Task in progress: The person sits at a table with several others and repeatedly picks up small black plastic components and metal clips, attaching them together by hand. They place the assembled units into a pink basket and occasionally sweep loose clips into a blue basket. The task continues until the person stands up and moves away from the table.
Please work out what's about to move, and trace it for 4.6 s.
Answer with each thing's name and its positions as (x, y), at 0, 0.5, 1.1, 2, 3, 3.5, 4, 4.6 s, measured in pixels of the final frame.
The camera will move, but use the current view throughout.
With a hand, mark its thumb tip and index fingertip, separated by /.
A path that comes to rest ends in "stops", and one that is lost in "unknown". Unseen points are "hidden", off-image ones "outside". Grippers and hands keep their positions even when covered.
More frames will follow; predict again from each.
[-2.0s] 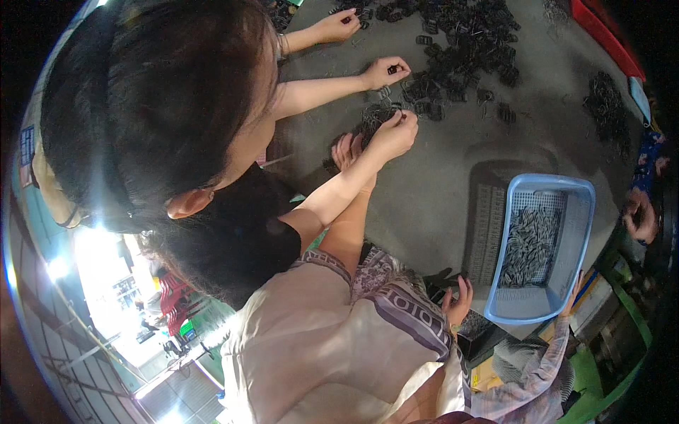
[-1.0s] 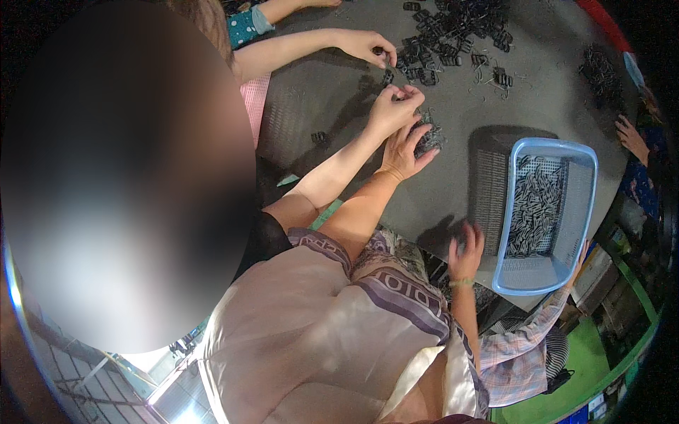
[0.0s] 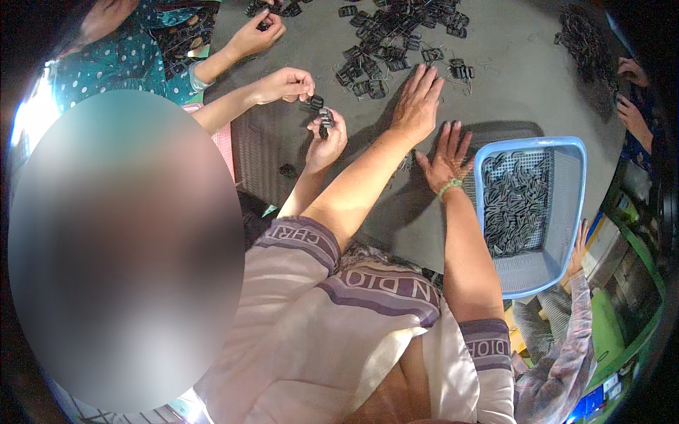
first bunch of metal wire clips: (403, 164) (403, 164) (403, 164) hidden (396, 148) (385, 161) stops
left hand: (436, 99)/(441, 83) (438, 65)/(440, 56) (391, 12)/outside (437, 101)/(439, 82) (416, 166)/(415, 153) (360, 147)/(338, 131) (294, 118)/(270, 126) (289, 49)/(271, 42)
right hand: (415, 156)/(446, 124) (417, 159)/(449, 125) (411, 161)/(444, 127) (417, 163)/(453, 127) (426, 160)/(462, 127) unknown

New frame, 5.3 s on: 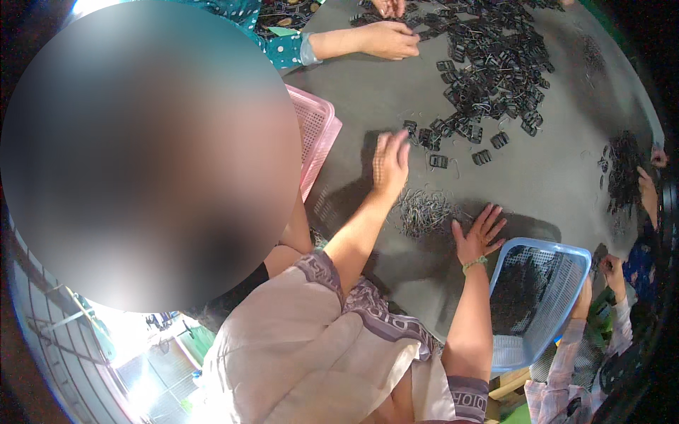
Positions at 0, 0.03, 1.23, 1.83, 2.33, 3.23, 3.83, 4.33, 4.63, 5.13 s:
first bunch of metal wire clips: (424, 212) (424, 212) (424, 212) (424, 212) (424, 212) (439, 215) (432, 213) (432, 213) (432, 213) (422, 206)
black plastic buckle: (410, 127) (409, 129) (461, 179) (470, 180) (369, 111) (402, 128) stops
black plastic buckle: (438, 161) (438, 161) (438, 161) (438, 161) (438, 161) (438, 161) (453, 175) (396, 95) (383, 101) hidden
left hand: (411, 154)/(410, 141) (407, 139)/(405, 124) (461, 190)/(453, 175) (450, 178)/(445, 173) (365, 112)/(357, 103) (434, 197)/(435, 180) (447, 177)/(445, 170) (408, 119)/(409, 107) (431, 143)/(419, 119) (461, 203)/(463, 183)

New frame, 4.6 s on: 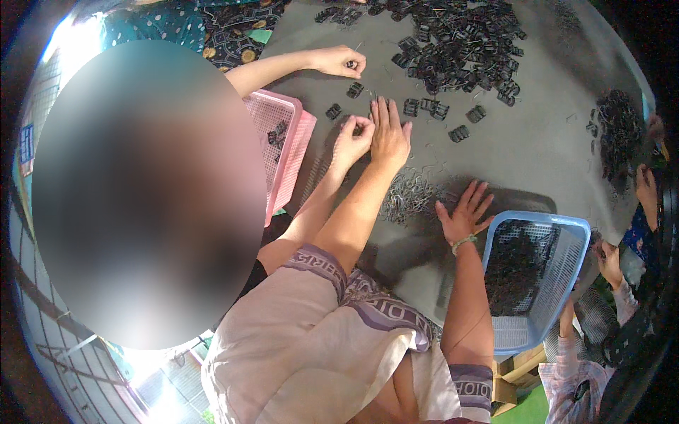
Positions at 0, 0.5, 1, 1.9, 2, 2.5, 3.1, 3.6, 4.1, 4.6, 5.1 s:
first bunch of metal wire clips: (408, 195) (401, 190) (425, 195) (428, 214) (424, 203) (428, 190) (445, 215) (445, 215) (445, 244) (448, 258) (442, 301)
left hand: (408, 126)/(393, 103) (445, 184)/(445, 163) (428, 199)/(418, 165) (432, 187)/(429, 178) (414, 162)/(411, 162) (392, 190)/(388, 169) (444, 177)/(448, 154) (461, 175)/(463, 141) (438, 249)/(461, 222) (426, 267)/(464, 263) (431, 300)/(451, 309)

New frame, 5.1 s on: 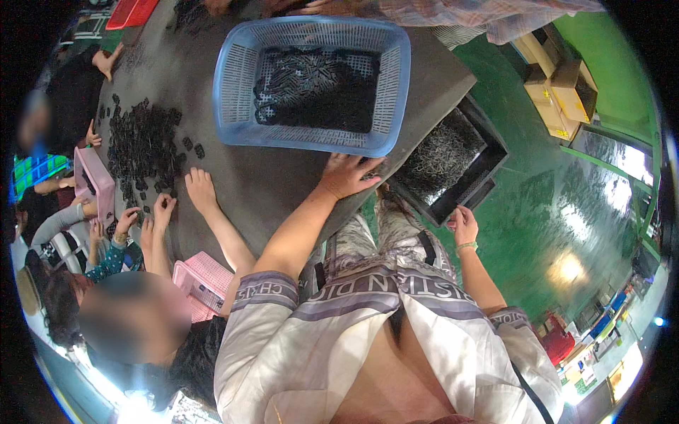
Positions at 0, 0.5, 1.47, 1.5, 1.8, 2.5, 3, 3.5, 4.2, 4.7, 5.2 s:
second bunch of metal wire clips: (189, 11) (189, 11) (189, 11) (189, 11) (189, 11) (189, 11) (182, 57) (213, 76) (235, 124) (235, 124) (248, 128)
left hand: (376, 180)/(384, 157) (426, 190)/(426, 174) (214, 150)/(201, 148) (218, 154)/(207, 152) (170, 126)/(156, 129) (211, 106)/(190, 99) (153, 69)/(142, 78) (195, 76)/(187, 72) (193, 54)/(183, 51) (183, 112)/(172, 114) (242, 119)/(236, 105)
right hand: (458, 209)/(457, 206) (473, 218)/(471, 216) (292, 168)/(273, 145) (294, 167)/(275, 144) (298, 173)/(279, 148) (299, 180)/(286, 152) (312, 188)/(305, 163) (310, 183)/(297, 158) (310, 186)/(292, 164) (302, 182)/(287, 156) (295, 176)/(278, 152)

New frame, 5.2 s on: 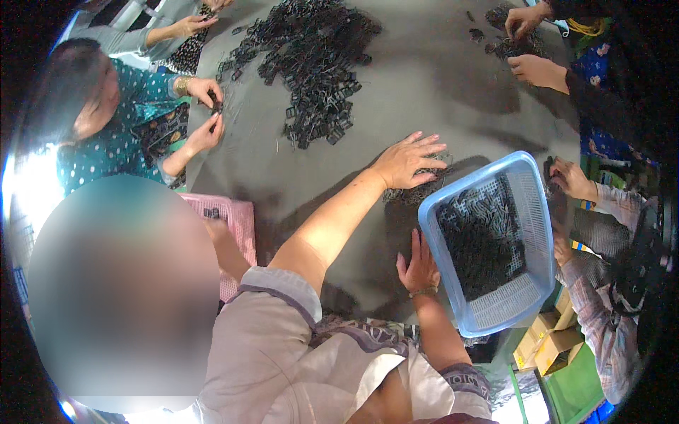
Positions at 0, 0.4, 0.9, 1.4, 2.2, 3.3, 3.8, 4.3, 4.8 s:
second bunch of metal wire clips: (418, 180) (403, 220) (401, 223) (389, 223) (400, 248) hidden hidden hidden hidden
blue plastic basket: (487, 242) (487, 242) (501, 246) (503, 239) (495, 238) stops
left hand: (432, 180)/(444, 165) (417, 196)/(413, 188) (402, 218)/(407, 200) (389, 216)/(380, 192) (382, 273)/(413, 243) (456, 351)/(471, 349) (421, 294)/(435, 286) (425, 297)/(436, 289) (427, 300)/(436, 293)
right hand: (400, 256)/(415, 231) (413, 272)/(427, 250) (460, 281)/(466, 267) (460, 266)/(468, 253) (396, 310)/(417, 290) (458, 351)/(472, 345) (455, 330)/(473, 326) (488, 338)/(494, 337) (470, 331)/(472, 334)

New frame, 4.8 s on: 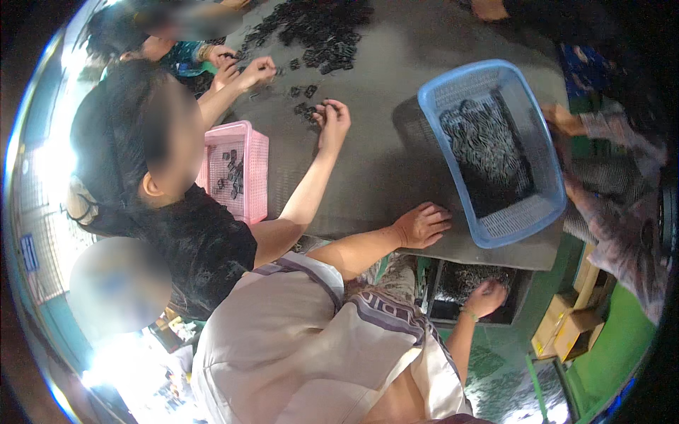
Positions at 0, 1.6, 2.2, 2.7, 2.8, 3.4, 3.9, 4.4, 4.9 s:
black plastic buckle: hidden (387, 36) (387, 36) (387, 36) (387, 36) (387, 36) (387, 36) (366, 46) (370, 51)
left hand: (439, 234)/(448, 225) (351, 43)/(340, 38) (379, 138)/(377, 126) (378, 148)/(375, 142) (374, 146)/(372, 137) (400, 95)/(393, 76) (391, 79)/(396, 75) (397, 90)/(388, 87) (393, 91)/(391, 94)
right hand: (489, 278)/(491, 283) (422, 175)/(432, 152) stops

